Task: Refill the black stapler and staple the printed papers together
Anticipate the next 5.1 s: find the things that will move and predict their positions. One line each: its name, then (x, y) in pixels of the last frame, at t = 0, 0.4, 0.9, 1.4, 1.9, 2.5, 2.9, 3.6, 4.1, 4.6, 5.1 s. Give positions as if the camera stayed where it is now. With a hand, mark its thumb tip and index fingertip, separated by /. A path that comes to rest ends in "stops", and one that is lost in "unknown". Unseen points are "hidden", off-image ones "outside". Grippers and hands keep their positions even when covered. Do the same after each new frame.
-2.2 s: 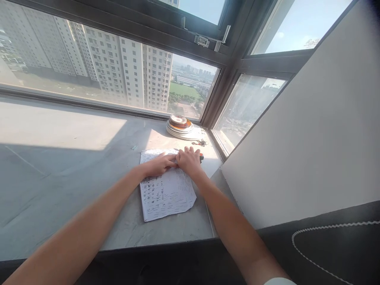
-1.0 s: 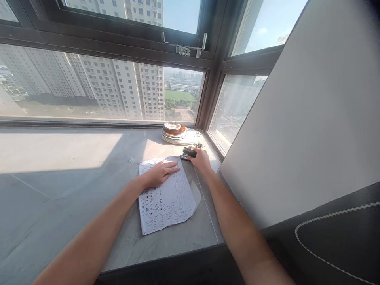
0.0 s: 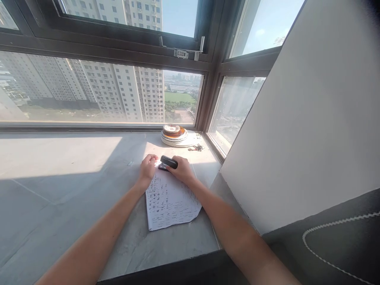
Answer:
black stapler: (169, 164) (169, 162) (170, 168) (170, 168) (170, 168) (170, 168) (169, 168) (169, 168) (167, 160) (177, 155) (168, 174)
left hand: (155, 159)/(158, 159) (155, 154)/(160, 157) (152, 152)/(160, 159) (150, 152)/(160, 159) (142, 152)/(156, 157) (142, 154)/(154, 156) (143, 154)/(155, 157) (143, 153)/(154, 157) (146, 152)/(157, 153) (150, 155)/(152, 153) (165, 159)/(161, 159)
right hand: (168, 167)/(175, 166) (168, 165)/(175, 165) (178, 154)/(176, 163) (180, 157)/(180, 163) (180, 157)/(180, 164) (180, 163)/(174, 163) (179, 163)/(172, 164) (169, 174)/(168, 167) (174, 163)/(162, 161) (174, 161)/(174, 155) (167, 170)/(166, 168)

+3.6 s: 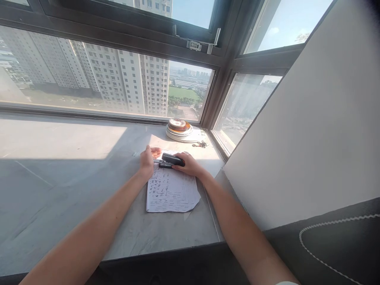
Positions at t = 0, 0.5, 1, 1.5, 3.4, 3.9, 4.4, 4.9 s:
black stapler: (172, 162) (172, 153) (181, 149) (172, 167) (173, 167) (173, 167) (180, 156) (178, 159)
small strip of staples: (135, 154) (135, 154) (135, 154) (135, 154) hidden (157, 145) hidden hidden
left hand: (149, 144)/(159, 149) (151, 144)/(162, 145) (155, 146)/(157, 145) (170, 152)/(167, 151) (140, 155)/(140, 156) (155, 147)/(159, 144) (162, 150)/(165, 145) (161, 150)/(168, 148)
right hand: (173, 166)/(172, 160) (179, 156)/(167, 154) (179, 155)/(179, 149) (173, 162)/(171, 160) unknown

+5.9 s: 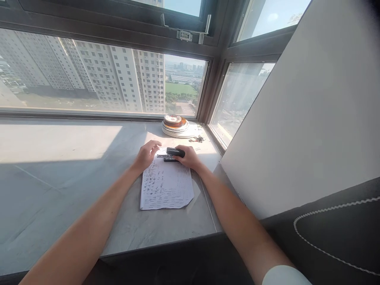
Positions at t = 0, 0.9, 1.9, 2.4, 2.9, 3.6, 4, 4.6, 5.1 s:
black stapler: (174, 154) (174, 154) (174, 154) (172, 154) (172, 155) (172, 154) (172, 154) (173, 155) (165, 160)
left hand: (159, 147)/(162, 145) (165, 156)/(167, 156) (155, 144)/(155, 149) (153, 148)/(157, 146) (153, 149)/(156, 148) (165, 154)/(164, 153) (167, 155)/(165, 154) (159, 157)/(161, 154) (157, 154)/(158, 148)
right hand: (174, 157)/(174, 152) (174, 157)/(173, 152) (174, 157)/(174, 152) (173, 157)/(173, 152) (173, 157)/(173, 152) (173, 157)/(173, 152) (173, 157)/(172, 152) (173, 157)/(173, 152) (164, 163)/(164, 156)

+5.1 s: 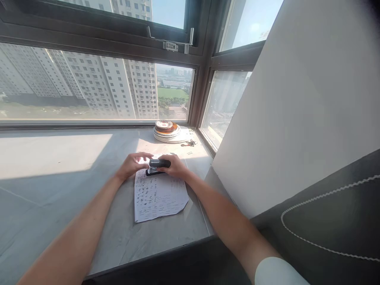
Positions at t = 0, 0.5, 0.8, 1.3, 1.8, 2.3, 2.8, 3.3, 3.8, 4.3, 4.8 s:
black stapler: (159, 166) (185, 173) (156, 181) stops
stack of printed papers: (160, 189) (190, 190) (194, 189) (172, 195) (97, 220) (143, 207) (160, 204) (160, 207) (160, 208) (159, 207) (155, 203)
left hand: (149, 162)/(150, 156) (124, 143)/(136, 149) (121, 143)/(135, 150) (110, 152)/(120, 154) (32, 200)/(23, 197) (34, 200)/(25, 197) (107, 165)/(109, 173) (151, 161)/(149, 165) (153, 161)/(149, 166) (154, 159)/(151, 163) (153, 161)/(154, 159)
right hand: (157, 170)/(157, 163) (184, 176)/(184, 168) (195, 153)/(192, 152) (171, 162)/(165, 158) (104, 175)/(101, 171) (151, 170)/(140, 160) (164, 165)/(154, 155) (164, 164)/(156, 160) stops

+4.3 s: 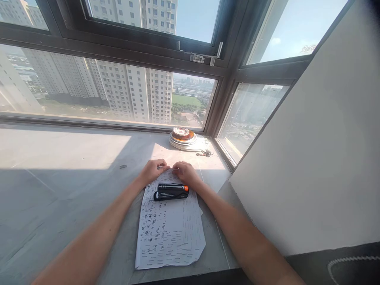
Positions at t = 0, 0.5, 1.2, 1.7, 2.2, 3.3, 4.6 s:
black stapler: (172, 192) (172, 192) (172, 192) (172, 192) (172, 192) (183, 163) (191, 174)
stack of printed papers: (170, 219) (167, 214) (167, 213) (167, 213) (167, 213) (171, 206) (174, 200)
left hand: (171, 167)/(166, 170) (169, 168)/(169, 166) (171, 168)/(170, 167) (171, 174)/(170, 168) (172, 170)/(169, 170) (167, 162)/(166, 163) (163, 162)/(164, 162)
right hand: (175, 171)/(172, 171) (178, 170)/(173, 170) (176, 171)/(173, 168) (176, 170)/(174, 171) (176, 170)/(174, 170) (184, 166)/(180, 158) (188, 166)/(195, 177)

